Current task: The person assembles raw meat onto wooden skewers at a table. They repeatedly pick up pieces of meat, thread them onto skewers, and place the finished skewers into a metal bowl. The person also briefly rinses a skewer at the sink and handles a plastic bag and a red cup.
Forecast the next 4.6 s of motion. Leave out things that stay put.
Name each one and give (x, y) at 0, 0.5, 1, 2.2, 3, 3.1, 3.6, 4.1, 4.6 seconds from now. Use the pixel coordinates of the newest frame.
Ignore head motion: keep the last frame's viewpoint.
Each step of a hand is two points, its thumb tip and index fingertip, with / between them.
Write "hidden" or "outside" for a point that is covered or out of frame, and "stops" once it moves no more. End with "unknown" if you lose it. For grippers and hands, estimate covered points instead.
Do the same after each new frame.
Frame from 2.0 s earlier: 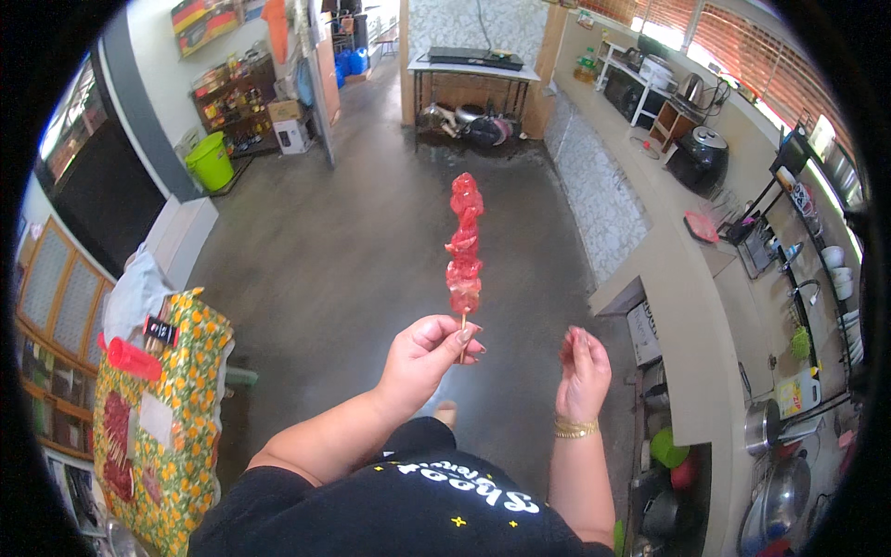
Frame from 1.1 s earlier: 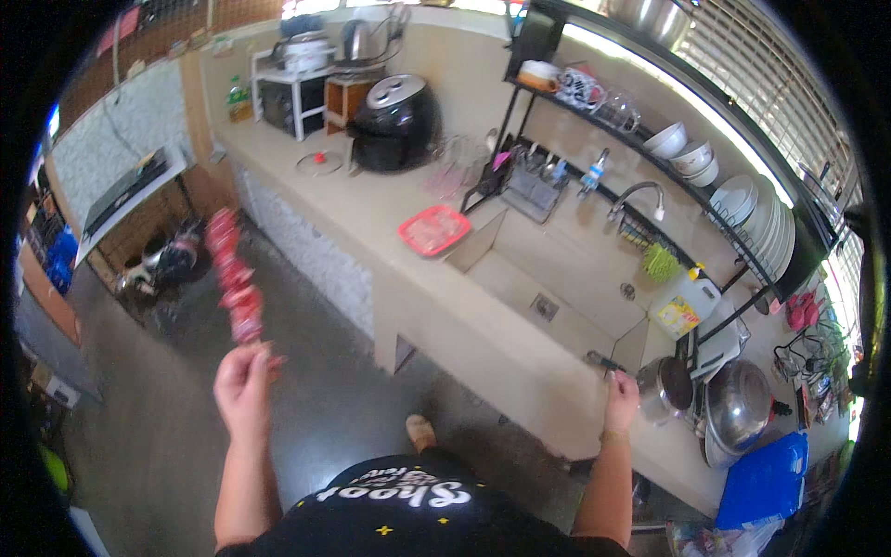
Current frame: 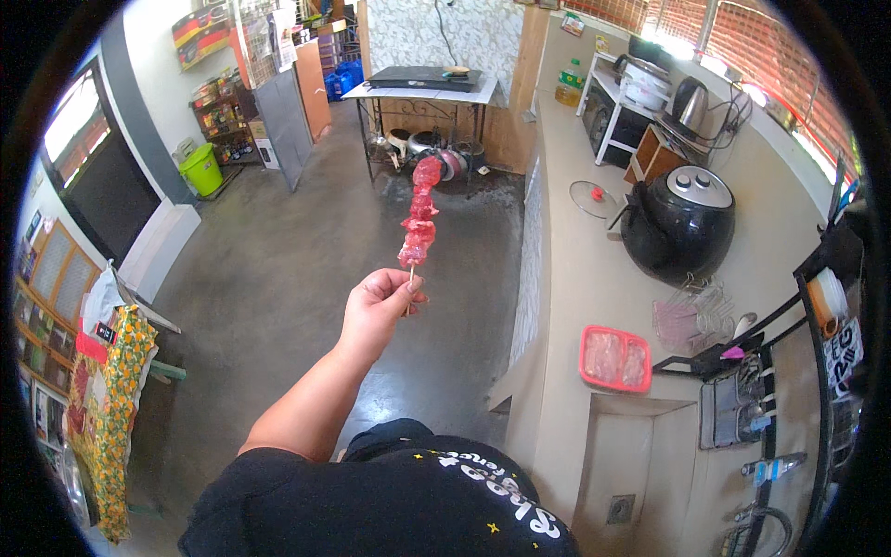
raw meat skewer: (419, 219) (393, 233) (374, 229) (182, 314) (98, 384) (98, 385) (90, 405) (83, 379) (87, 391)
left hand: (416, 281)/(416, 284) (386, 297)/(389, 293) (369, 283)/(372, 280) (201, 347)/(207, 345) (116, 400)/(119, 399) (113, 397)/(116, 397) (102, 405)/(105, 407) (91, 380)/(93, 380) (92, 387)/(95, 389)
right hand: (655, 519)/(659, 515) outside outside (359, 349)/(364, 329) (251, 362)/(258, 354) (241, 359)/(248, 353) (207, 352)/(214, 349) (107, 380)/(109, 383) (94, 389)/(96, 390)

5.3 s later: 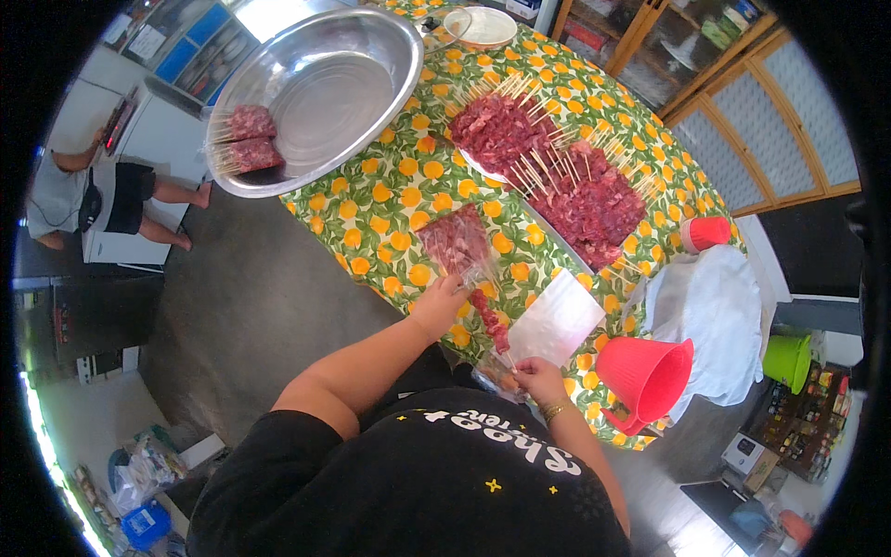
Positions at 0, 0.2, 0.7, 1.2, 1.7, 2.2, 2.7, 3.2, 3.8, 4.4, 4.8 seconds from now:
raw meat skewer: (490, 322) (485, 307) (472, 262) hidden hidden hidden hidden hidden hidden hidden hidden
raw meat skewer: hidden hidden hidden hidden (612, 203) (614, 219) (550, 268) (468, 265) hidden hidden hidden
raw meat skewer: hidden hidden hidden hidden hidden hidden hidden hidden hidden (598, 207) (610, 227)
left hand: (456, 303)/(467, 288) (454, 305)/(462, 294) (460, 308)/(466, 300) (456, 307)/(467, 298) (462, 303)/(457, 291) (454, 296)/(447, 290) (452, 291)/(446, 287) (452, 294)/(450, 289) (457, 303)/(454, 297) (463, 306)/(457, 300) (460, 299)/(453, 293)
right hand: (513, 372)/(515, 370) (500, 349)/(505, 347) (488, 291)/(493, 290) (579, 165)/(581, 162) (638, 181)/(642, 176) (686, 240)/(685, 235) (620, 290)/(620, 290) (507, 298)/(505, 298) (503, 283)/(505, 281) (607, 177)/(611, 171) (657, 240)/(660, 235)

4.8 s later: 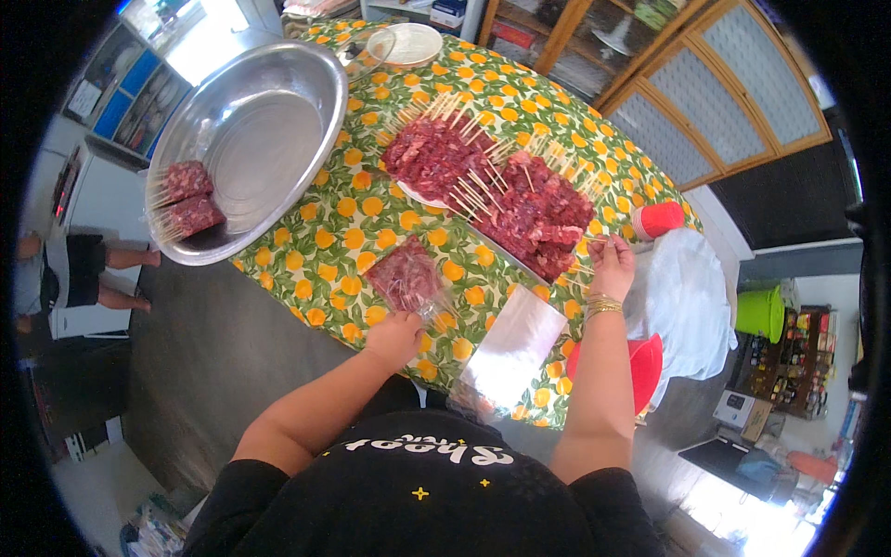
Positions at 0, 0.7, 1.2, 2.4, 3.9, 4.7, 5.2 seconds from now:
clear plastic bag of meat skewers: (408, 278) (407, 276) (408, 280) (408, 279) (409, 280) (411, 282) (418, 319)
raw meat skewer: (560, 234) (507, 285) (434, 307) hidden hidden hidden hidden
raw meat skewer: hidden hidden hidden (542, 205) (428, 287) hidden hidden
left hand: (420, 333)/(412, 328) (418, 324)/(411, 320) (418, 330)/(415, 324) (426, 336)/(420, 329) (420, 333)/(420, 327) (417, 336)/(412, 329) (377, 317)/(381, 304)
right hand: (609, 239)/(612, 233) (572, 304)/(571, 304) (475, 332)/(470, 333) (556, 178)/(555, 173) (453, 317)/(459, 316) (457, 305)/(461, 298) (448, 303)/(445, 295)

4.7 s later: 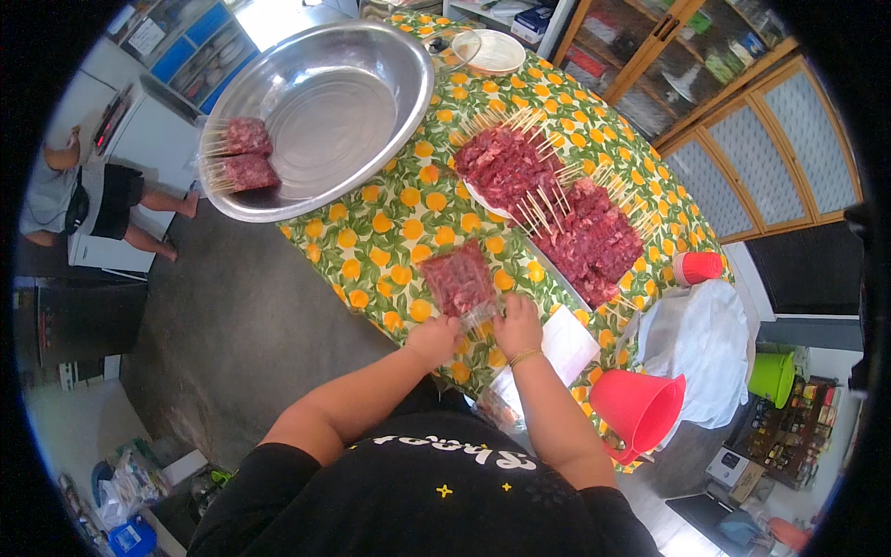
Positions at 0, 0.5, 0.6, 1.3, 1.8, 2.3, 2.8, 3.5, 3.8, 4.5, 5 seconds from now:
clear plastic bag of meat skewers: (459, 283) (467, 317) (467, 334) (460, 375) (462, 359) (448, 337) (270, 147) (269, 197) (257, 202) (268, 184) (261, 184)
left hand: (454, 337)/(451, 329) (428, 310)/(433, 298) (427, 323)/(438, 312) (430, 371)/(435, 361) (431, 350)/(429, 337) (418, 313)/(423, 307) (246, 138)/(253, 128) (222, 186)/(227, 182) (221, 182)/(228, 172) (249, 196)/(246, 193) (325, 243)/(336, 235)
right hand: (500, 314)/(505, 308) (500, 309)/(498, 301) (499, 325)/(496, 318) (486, 379)/(490, 365) (500, 356)/(506, 349) (490, 341)/(497, 331) (279, 150)/(288, 147) (285, 182)/(289, 171) (275, 194)/(282, 181) (488, 248)/(495, 242) (505, 417)/(523, 414)

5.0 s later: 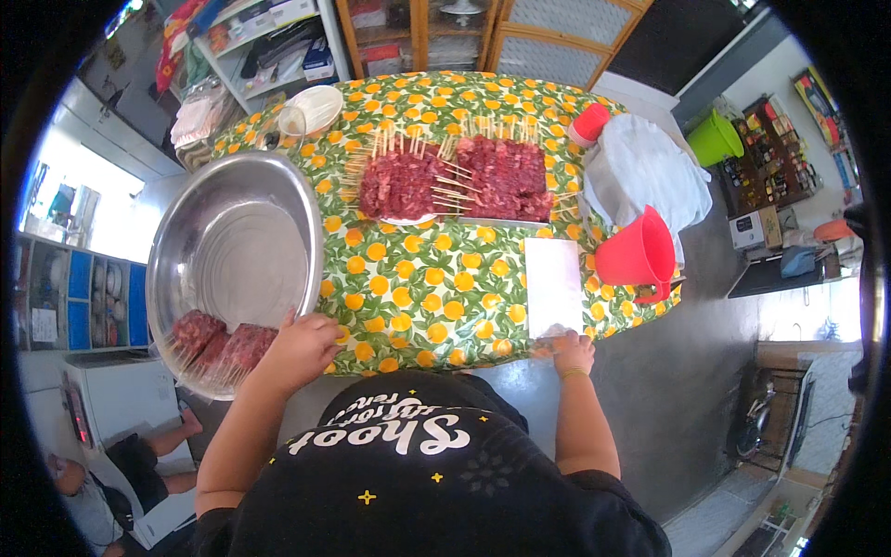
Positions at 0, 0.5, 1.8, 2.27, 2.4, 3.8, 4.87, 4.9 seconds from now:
empty clear plastic bag: hidden hidden (552, 286) (552, 286) (553, 286) (518, 316) (509, 324) (508, 325)
left hand: (335, 350)/(336, 338) (414, 356)/(404, 357) (381, 438)/(378, 448) (396, 435)/(394, 442) (398, 435)/(396, 440) (508, 305)/(505, 303) (503, 334)/(493, 324) (501, 330)/(491, 321)
right hand: (559, 349)/(569, 335) (538, 388)/(541, 395) (567, 336)/(568, 323) (561, 343)/(557, 324) (564, 344)/(561, 335) (612, 283)/(628, 258) (522, 332)/(519, 320) (523, 333)/(519, 320)

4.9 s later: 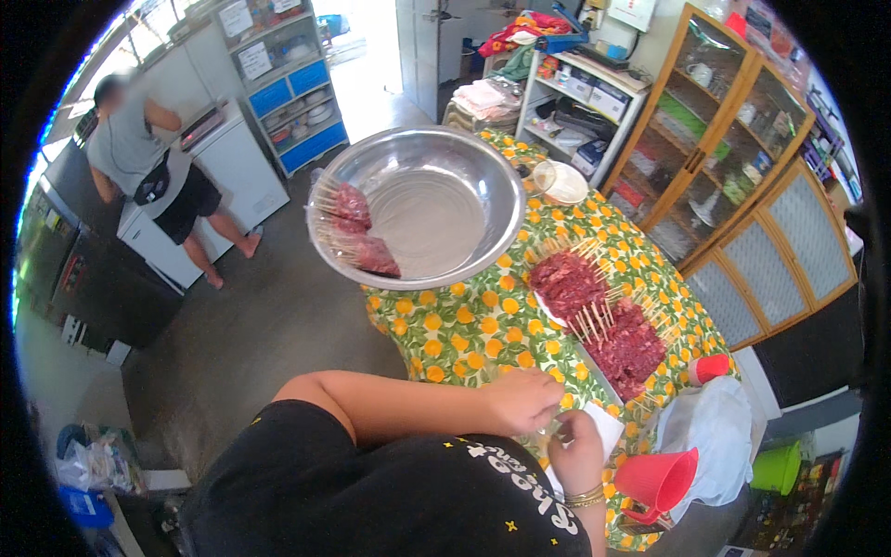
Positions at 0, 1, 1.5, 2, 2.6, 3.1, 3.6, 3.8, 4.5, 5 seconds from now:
empty clear plastic bag: (548, 423) (560, 402) (568, 395) (590, 373) (566, 373) (550, 340) (527, 340) (530, 344) (547, 350) (560, 343)
left hand: (545, 418)/(547, 405) (544, 382)/(548, 375) (549, 386)/(551, 373) (561, 381)/(569, 367) (537, 372)/(557, 364) (523, 330)/(552, 324) (508, 327)/(524, 329) (504, 333)/(520, 330) (524, 341)/(538, 334) (538, 343)/(554, 329)
right hand: (553, 436)/(560, 425) (584, 417)/(580, 427) (559, 403)/(585, 402) (573, 394)/(586, 394) (565, 393)/(566, 382) (549, 368)/(563, 339) (631, 373)/(631, 372) (609, 331)/(610, 327) (605, 330)/(603, 328) (660, 343)/(660, 348)

